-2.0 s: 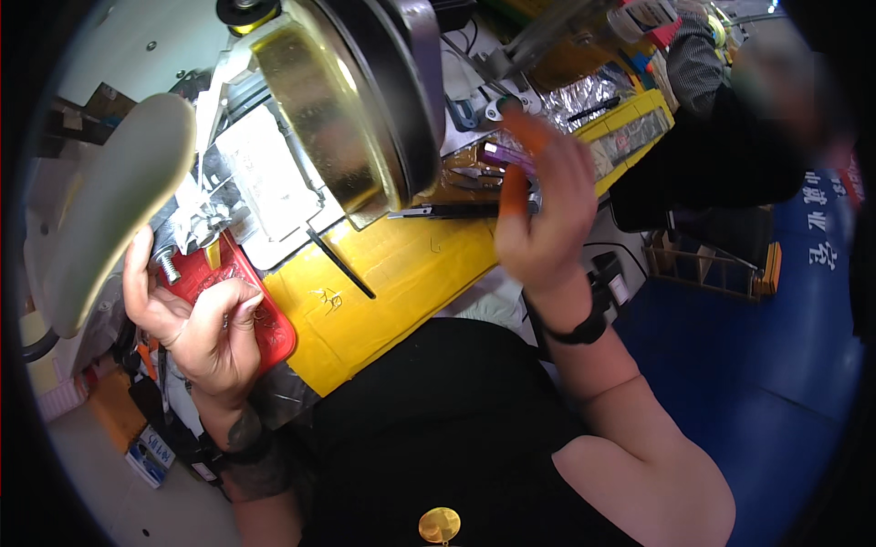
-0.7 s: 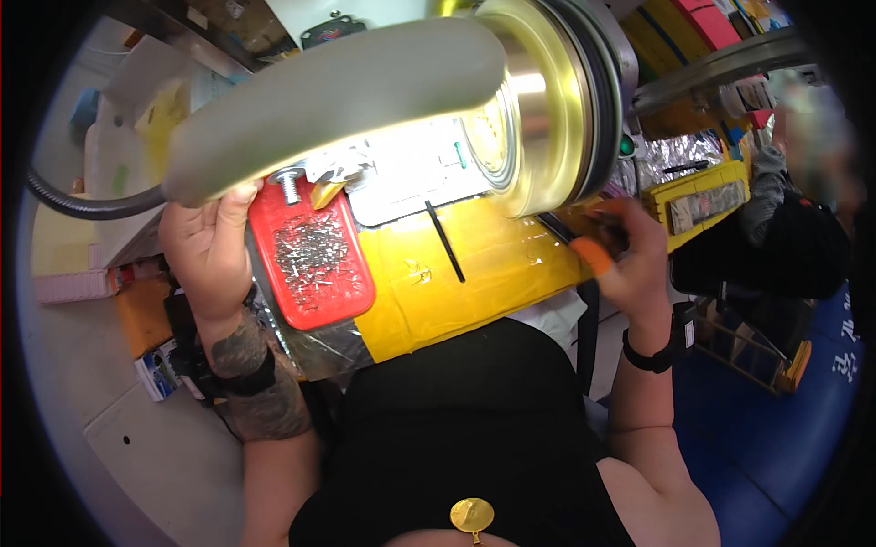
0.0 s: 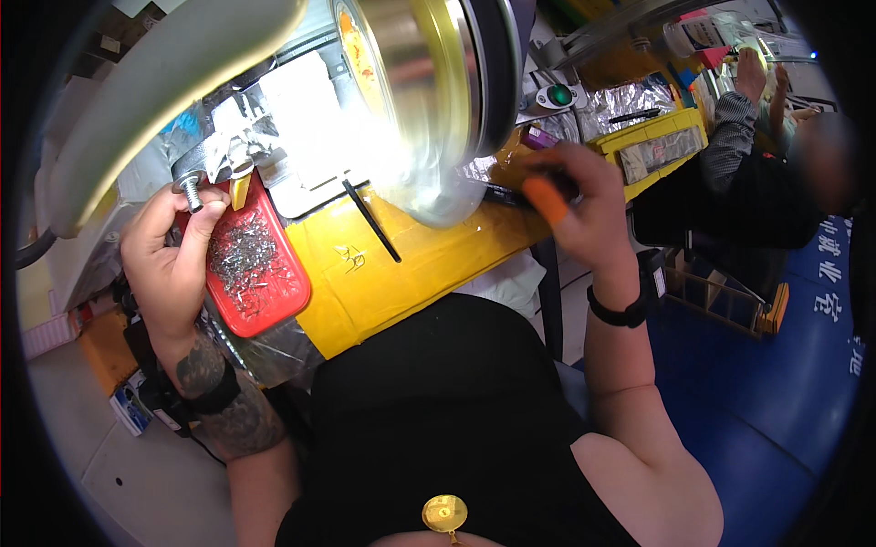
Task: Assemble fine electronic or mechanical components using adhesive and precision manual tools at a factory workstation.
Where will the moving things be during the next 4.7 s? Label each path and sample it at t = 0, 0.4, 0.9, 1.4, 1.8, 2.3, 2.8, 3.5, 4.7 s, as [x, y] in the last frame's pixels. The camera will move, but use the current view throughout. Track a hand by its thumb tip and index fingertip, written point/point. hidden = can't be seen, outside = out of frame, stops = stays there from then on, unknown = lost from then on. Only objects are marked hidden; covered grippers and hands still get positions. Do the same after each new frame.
black thread snips: [541, 178] [587, 152] [580, 158] [578, 159] [577, 160] [545, 345] [314, 239] [341, 256] [522, 168]
left hand: [211, 199]/[202, 208] [197, 218]/[183, 205] [219, 202]/[187, 150] [217, 199]/[186, 145] [194, 209]/[162, 149] [205, 142]/[201, 119] [210, 157]/[189, 136] [194, 183]/[182, 147] unknown
right hand: [528, 192]/[533, 170] [567, 164]/[562, 148] [561, 167]/[558, 156] [556, 165]/[557, 154] [557, 163]/[554, 159] [503, 343]/[487, 314] [348, 186]/[227, 223] [309, 164]/[278, 226] [536, 181]/[545, 159]

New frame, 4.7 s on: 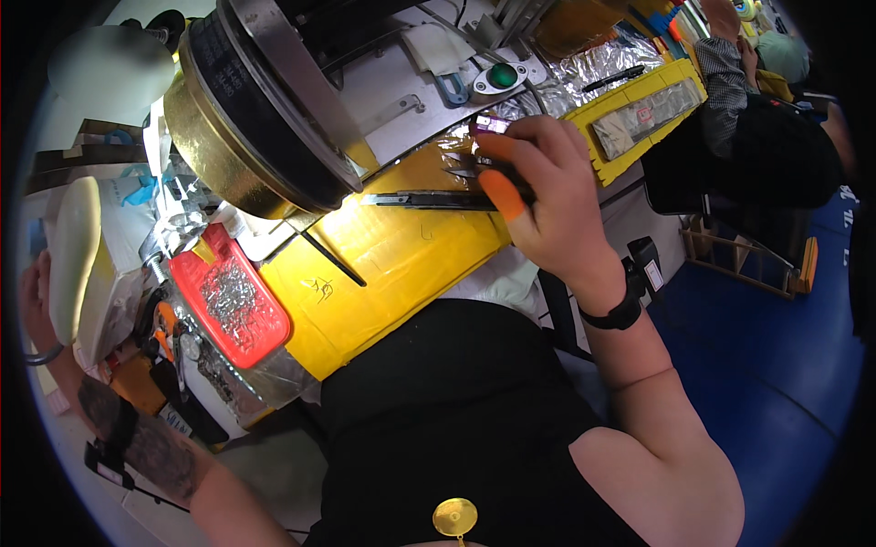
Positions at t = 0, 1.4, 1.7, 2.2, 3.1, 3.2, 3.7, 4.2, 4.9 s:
translucent glue bottle: outside outside outside outside outside outside outside outside [127, 261]
thin metal pin component: hidden hidden hidden hidden [233, 299] [233, 301] [206, 286] [215, 278] [241, 268]
yellow-handled clamp lever: [204, 252] [204, 252] [159, 276] [153, 292] stops
right hand: [493, 179]/[497, 154] [190, 223]/[187, 215] [186, 226]/[183, 214] [197, 214]/[187, 212] [236, 284]/[240, 268] [237, 285]/[239, 269] [378, 355]/[406, 314] outside [309, 441]/[205, 167]

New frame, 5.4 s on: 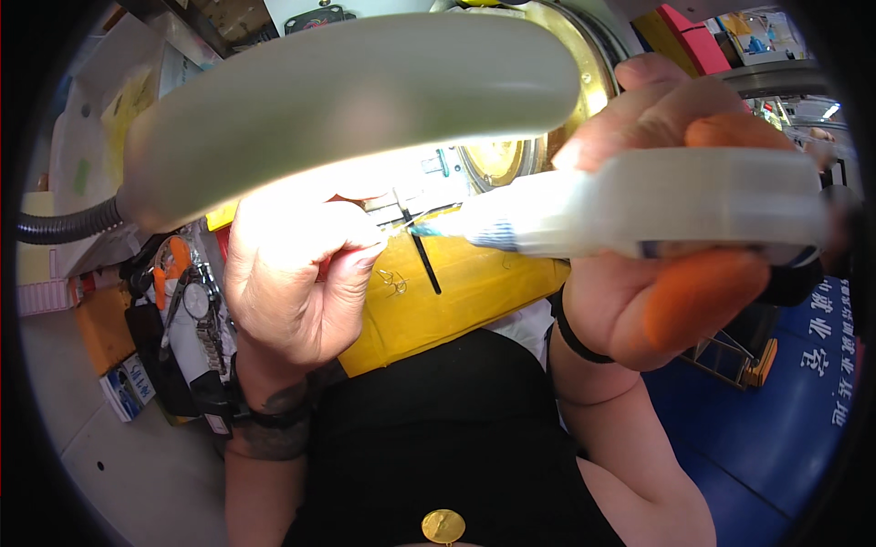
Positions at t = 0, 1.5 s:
translucent glue bottle: [643, 205] [737, 125]
right hand: [739, 325]/[715, 154] [598, 279]/[608, 248]

